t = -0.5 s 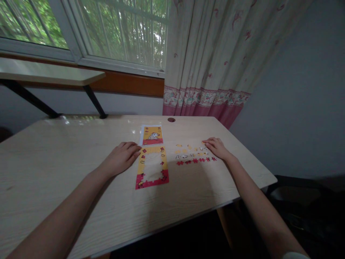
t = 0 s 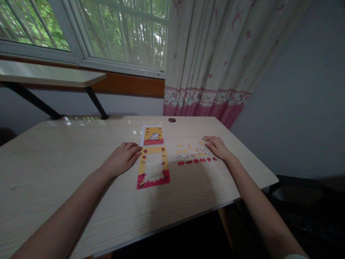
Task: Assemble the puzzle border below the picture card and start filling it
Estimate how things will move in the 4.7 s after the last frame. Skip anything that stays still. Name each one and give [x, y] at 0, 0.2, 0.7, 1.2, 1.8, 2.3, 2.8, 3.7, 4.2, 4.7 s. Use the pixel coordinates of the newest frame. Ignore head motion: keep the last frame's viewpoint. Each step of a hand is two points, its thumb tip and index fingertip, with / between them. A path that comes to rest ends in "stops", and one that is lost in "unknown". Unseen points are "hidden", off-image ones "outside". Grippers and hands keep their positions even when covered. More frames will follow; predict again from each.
yellow puzzle piece with a dark mark: [180, 146] [180, 146] [180, 146] [180, 146] [180, 146] [180, 146] [178, 144] [174, 146] [158, 146] [152, 151]
left hand: [141, 153]/[142, 150] [141, 154]/[142, 150] [141, 154]/[143, 149] [142, 158]/[143, 149] [142, 160]/[142, 149] [142, 159]/[143, 149] [143, 156]/[143, 148] [144, 154]/[146, 154] [149, 154]/[151, 154] [150, 153]/[150, 155]
right hand: [207, 143]/[203, 139] [213, 143]/[210, 143] [215, 144]/[213, 143] [217, 144]/[215, 143] [213, 144]/[211, 145] [188, 144]/[185, 144] [180, 147]/[177, 145] [175, 145]/[175, 145] [159, 147]/[160, 145] [154, 151]/[155, 146]

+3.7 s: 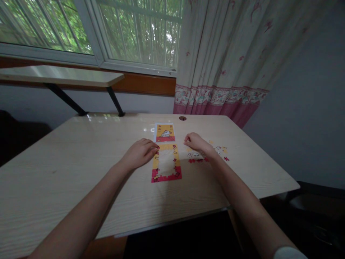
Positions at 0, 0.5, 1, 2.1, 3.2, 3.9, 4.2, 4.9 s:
yellow puzzle piece with a dark mark: [185, 143] [171, 142] [166, 147] [164, 148] [164, 158] stops
left hand: [157, 150]/[158, 150] [162, 150]/[164, 151] [163, 149]/[163, 151] [162, 147]/[160, 150] [158, 157]/[155, 142] stops
right hand: [185, 143]/[185, 143] [172, 144]/[172, 142] [166, 147]/[167, 143] [168, 149]/[167, 148] [166, 158]/[166, 159] stops

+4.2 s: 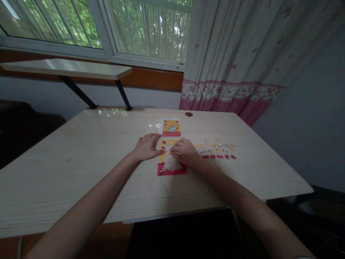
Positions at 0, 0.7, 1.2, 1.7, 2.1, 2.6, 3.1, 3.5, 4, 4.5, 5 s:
left hand: [164, 151]/[161, 137] [163, 150]/[160, 136] [164, 151]/[160, 135] [164, 151]/[159, 136] [163, 149]/[160, 137] [161, 149]/[162, 140] [161, 150]/[161, 138] [161, 150]/[160, 138] [161, 151]/[160, 138] [160, 157]/[160, 140] [159, 156]/[159, 140]
right hand: [171, 153]/[171, 153] [171, 153]/[172, 153] [171, 155]/[171, 155] [177, 146]/[176, 146] [214, 134]/[212, 135] [242, 137]/[239, 137] [237, 141]/[235, 142] [233, 144]/[231, 144] stops

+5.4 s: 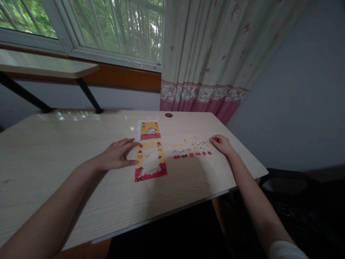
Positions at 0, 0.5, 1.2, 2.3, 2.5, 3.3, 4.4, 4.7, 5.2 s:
plain yellow puzzle piece: [207, 143] [207, 143] [206, 142] [206, 141] [195, 141] [184, 142] [145, 151] [146, 151] [147, 148]
left hand: [136, 162]/[137, 144] [143, 151]/[138, 140] [144, 153]/[139, 141] [144, 152]/[139, 140] [143, 151]/[138, 140] [135, 146]/[134, 141] [138, 150]/[138, 143] stops
right hand: [210, 140]/[210, 141] [210, 141]/[209, 141] [205, 142]/[204, 142] [206, 140]/[206, 142] [195, 140]/[195, 142] [188, 143]/[185, 142] [146, 150]/[145, 151] [146, 150]/[147, 151] [148, 147]/[148, 148]

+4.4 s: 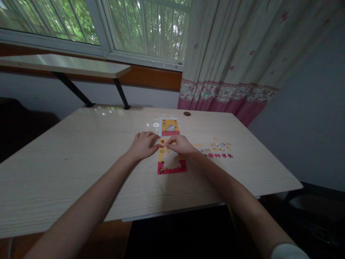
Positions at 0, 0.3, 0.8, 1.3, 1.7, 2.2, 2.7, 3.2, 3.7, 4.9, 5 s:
plain yellow puzzle piece: [165, 146] [165, 146] [167, 143] [181, 133] [197, 136] stops
right hand: [166, 145]/[165, 147] [166, 145]/[166, 146] [168, 143]/[168, 144] [183, 132]/[181, 132] [198, 135]/[197, 136] [203, 134]/[202, 136] [227, 135]/[226, 136] [231, 141]/[230, 142] [229, 146]/[231, 145] [231, 154]/[231, 154] [232, 154]/[231, 155]

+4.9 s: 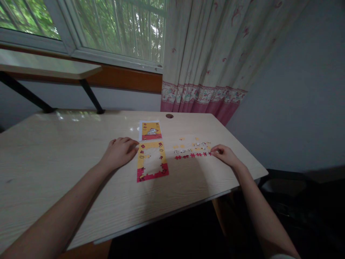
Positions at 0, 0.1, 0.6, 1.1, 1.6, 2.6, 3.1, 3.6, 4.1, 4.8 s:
right hand: [212, 152]/[212, 152] [212, 152]/[212, 153] [212, 151]/[211, 151] [201, 160]/[198, 155] [214, 155]/[207, 154] [191, 160]/[186, 158] [192, 158]/[188, 157] [206, 138]/[204, 139] [212, 142]/[210, 142] [210, 141]/[209, 143]

